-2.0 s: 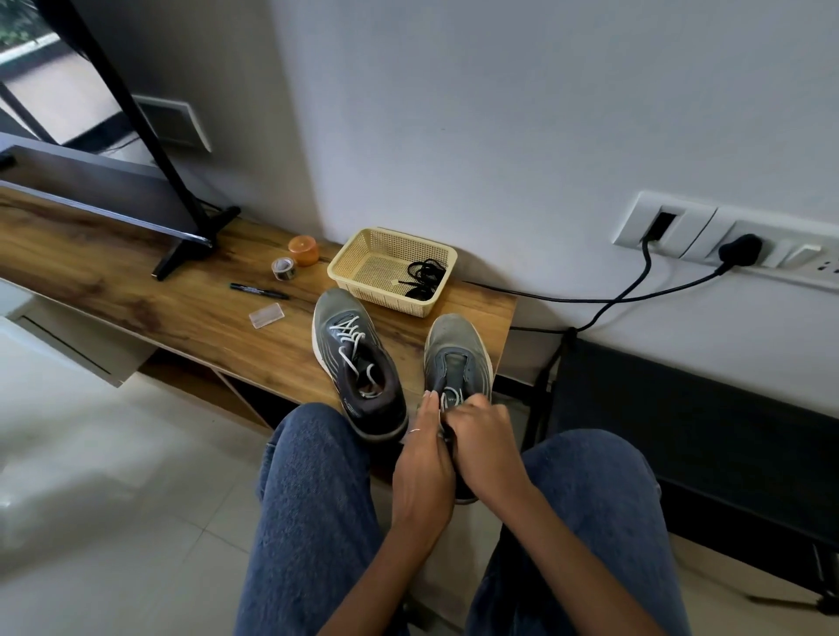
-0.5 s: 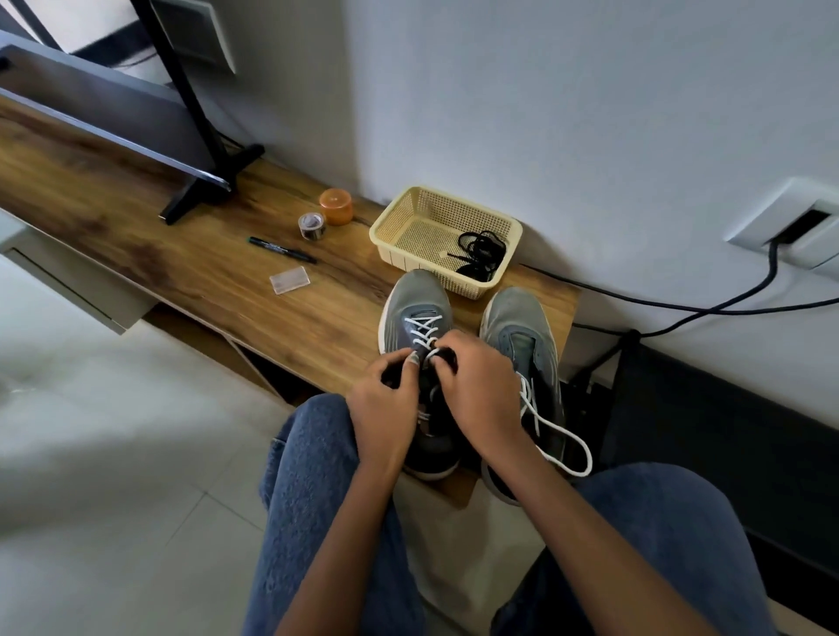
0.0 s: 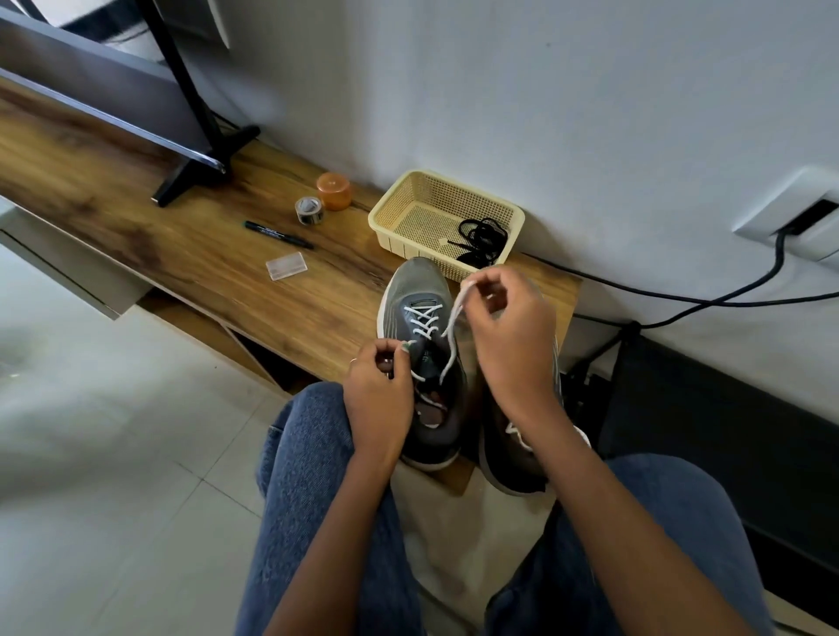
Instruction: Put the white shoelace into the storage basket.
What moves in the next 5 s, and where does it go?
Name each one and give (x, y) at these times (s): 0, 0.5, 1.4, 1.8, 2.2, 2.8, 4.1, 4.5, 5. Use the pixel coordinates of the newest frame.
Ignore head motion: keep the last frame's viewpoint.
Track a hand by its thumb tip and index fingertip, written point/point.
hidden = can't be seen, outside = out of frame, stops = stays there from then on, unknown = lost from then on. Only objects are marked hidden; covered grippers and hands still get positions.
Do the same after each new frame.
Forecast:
left hand: (399, 344)/(402, 345) (342, 312)/(347, 303) (425, 337)/(428, 319) (423, 334)/(425, 329) (396, 327)/(396, 320) (428, 334)/(429, 336) (416, 329)/(418, 327) (405, 329)/(389, 297) (429, 344)/(432, 341)
right hand: (470, 281)/(467, 281) (581, 275)/(585, 263) (440, 346)/(445, 344) (449, 341)/(453, 349) (450, 341)/(455, 353) (453, 340)/(452, 349) (457, 342)/(458, 349) stops

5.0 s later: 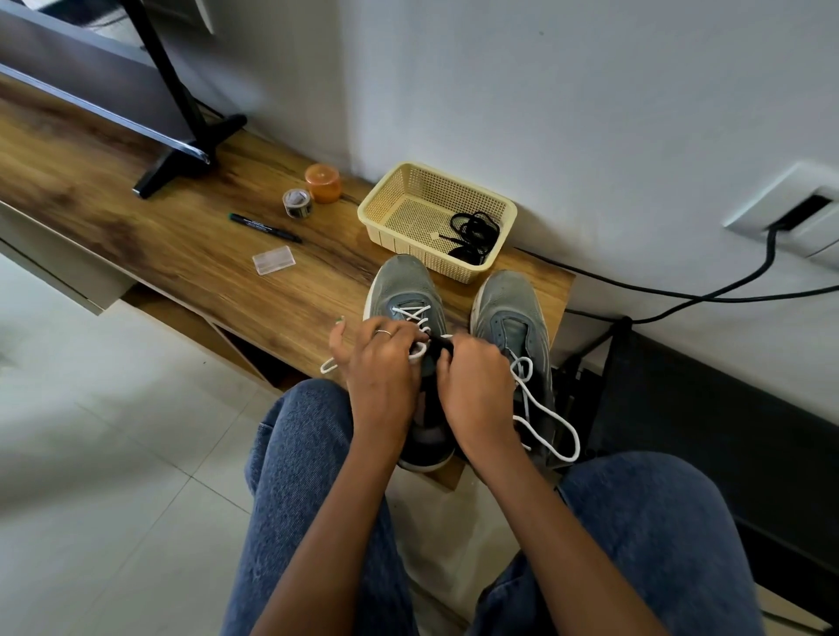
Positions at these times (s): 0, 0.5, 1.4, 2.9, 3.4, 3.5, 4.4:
left hand: (419, 340)/(422, 337) (393, 329)/(393, 324) (424, 339)/(419, 333) (407, 343)/(403, 333) stops
right hand: (451, 342)/(449, 347) (450, 342)/(449, 349) (442, 336)/(450, 346) (419, 333)/(413, 326) (427, 321)/(431, 329) (439, 317)/(443, 328) (417, 334)/(419, 333)

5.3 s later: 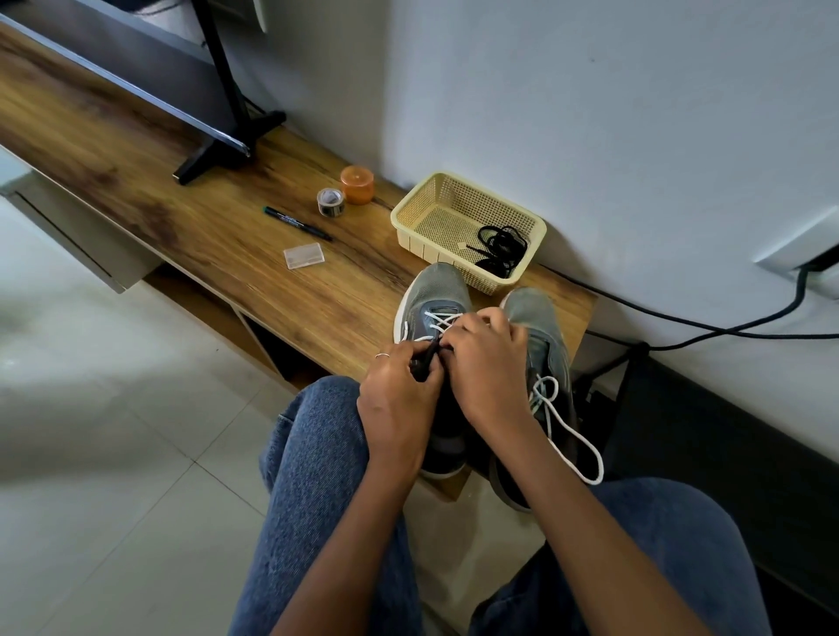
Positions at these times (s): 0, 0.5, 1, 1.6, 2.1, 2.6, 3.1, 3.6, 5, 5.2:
white shoelace: (442, 323) (449, 330) (442, 323) (448, 327) (445, 323) (449, 326) (458, 325) stops
left hand: (437, 353)/(430, 338) (435, 355)/(429, 340) (438, 354)/(431, 338) (442, 355)/(436, 339) (441, 349)/(437, 333) (438, 350)/(435, 334) (449, 343)/(452, 324) (448, 339)/(452, 335) (464, 355)/(462, 327) (455, 338)/(458, 336)
right hand: (443, 342)/(443, 340) (525, 324)/(523, 329) (447, 346)/(449, 342) (459, 348)/(458, 327) (453, 346)/(453, 341) (471, 341)/(471, 341) (484, 338)/(483, 326) (477, 356)/(477, 354) (485, 356)/(483, 352) (485, 357)/(483, 353)

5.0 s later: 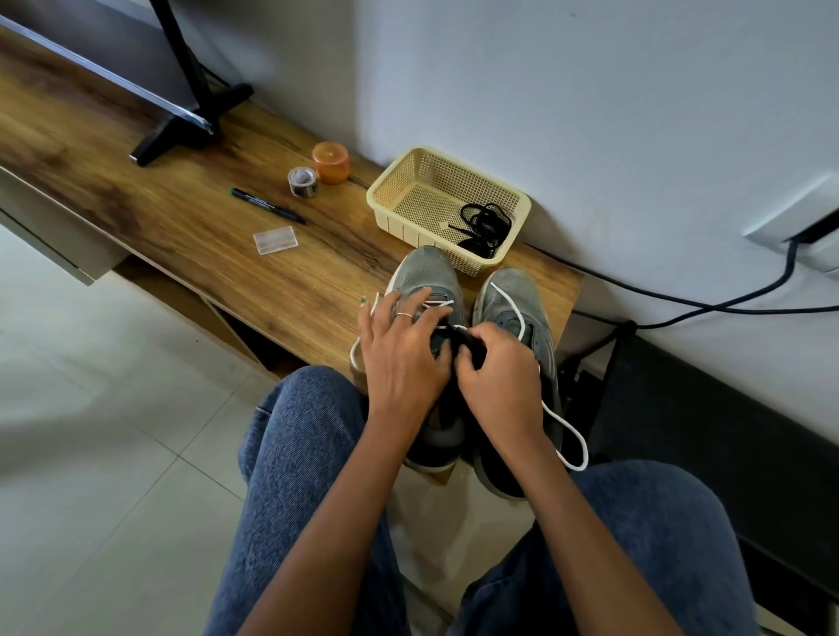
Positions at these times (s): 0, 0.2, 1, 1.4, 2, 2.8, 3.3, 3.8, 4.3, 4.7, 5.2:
white shoelace: (442, 309) (439, 310) (435, 307) (437, 310) (430, 312) (425, 314) (432, 315) (433, 311) (436, 314) (426, 315) (424, 311)
left hand: (445, 341)/(442, 311) (435, 323)/(438, 321) (443, 340)/(442, 317) (422, 312)/(422, 309) (439, 320)/(431, 297) (382, 313)/(385, 306) (445, 321)/(433, 303) (443, 334)/(436, 331) (441, 331)/(437, 328) (437, 341)/(409, 309) (423, 335)/(404, 306)
right hand: (466, 341)/(464, 337) (466, 343)/(464, 339) (467, 343)/(463, 337) (470, 343)/(464, 338) (467, 340)/(466, 338) (468, 343)/(466, 340) (467, 338)/(466, 339) (470, 338)/(468, 343) (476, 339)/(478, 342) (445, 337)/(445, 311) (438, 320)/(438, 322)

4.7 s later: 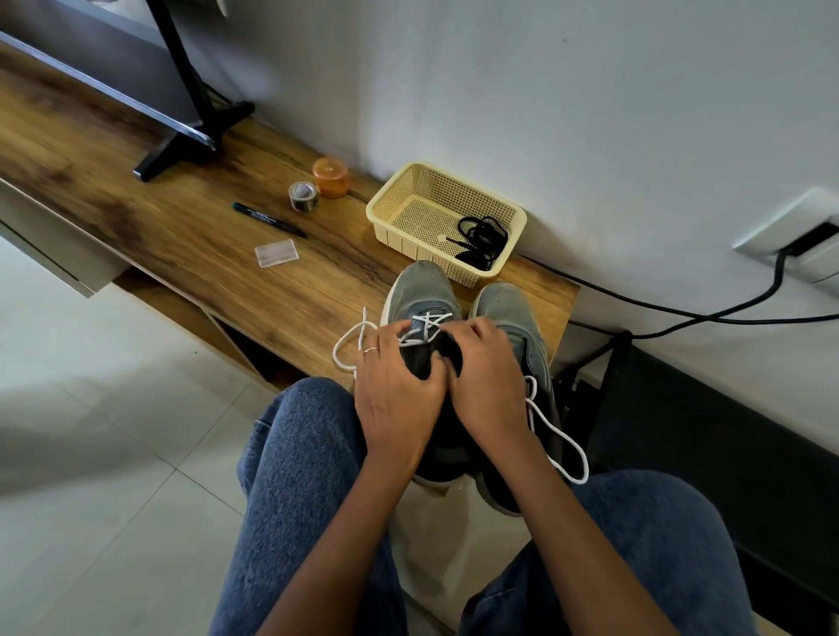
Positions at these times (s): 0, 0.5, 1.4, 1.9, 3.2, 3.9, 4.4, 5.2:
left hand: (435, 352)/(408, 321) (422, 347)/(403, 318) (421, 348)/(407, 325) (419, 350)/(405, 325) (422, 345)/(413, 328) stops
right hand: (443, 348)/(443, 322) (437, 331)/(436, 333) (443, 328)/(446, 323) (452, 317)/(453, 304) (433, 329)/(437, 330) (436, 335)/(434, 331) (460, 325)/(463, 328) (436, 339)/(441, 339)

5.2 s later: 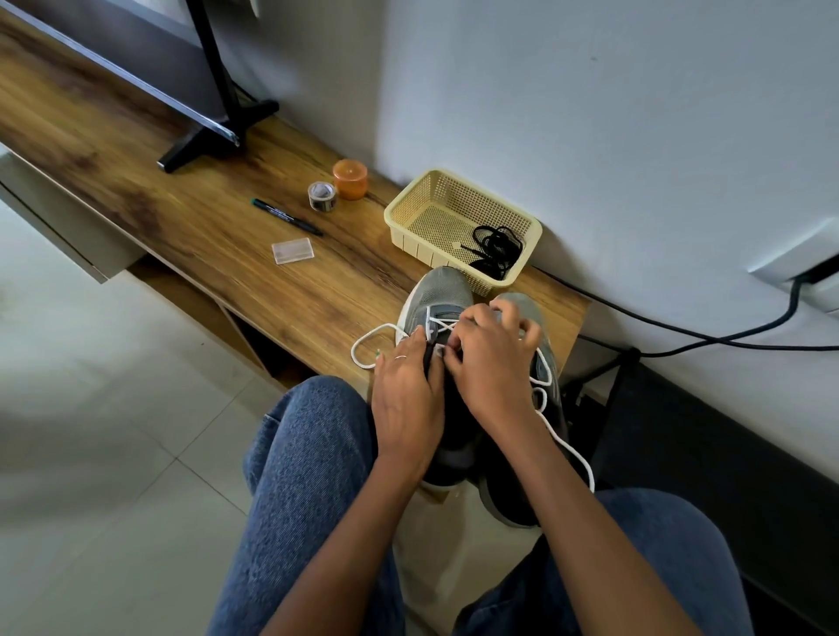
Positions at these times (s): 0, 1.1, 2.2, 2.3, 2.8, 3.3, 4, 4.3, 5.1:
white shoelace: (440, 325) (458, 334) (453, 333) (453, 333) (447, 329) (452, 325) (450, 327) stops
left hand: (433, 348)/(425, 333) (446, 346)/(448, 340) (449, 335)/(450, 332) (446, 327)/(446, 326) (429, 319)/(430, 297) (429, 320)/(437, 319) (456, 347)/(455, 343) (427, 321)/(431, 321) (451, 341)/(450, 337)
right hand: (448, 345)/(453, 345) (467, 365)/(469, 368) (478, 365)/(477, 368) stops

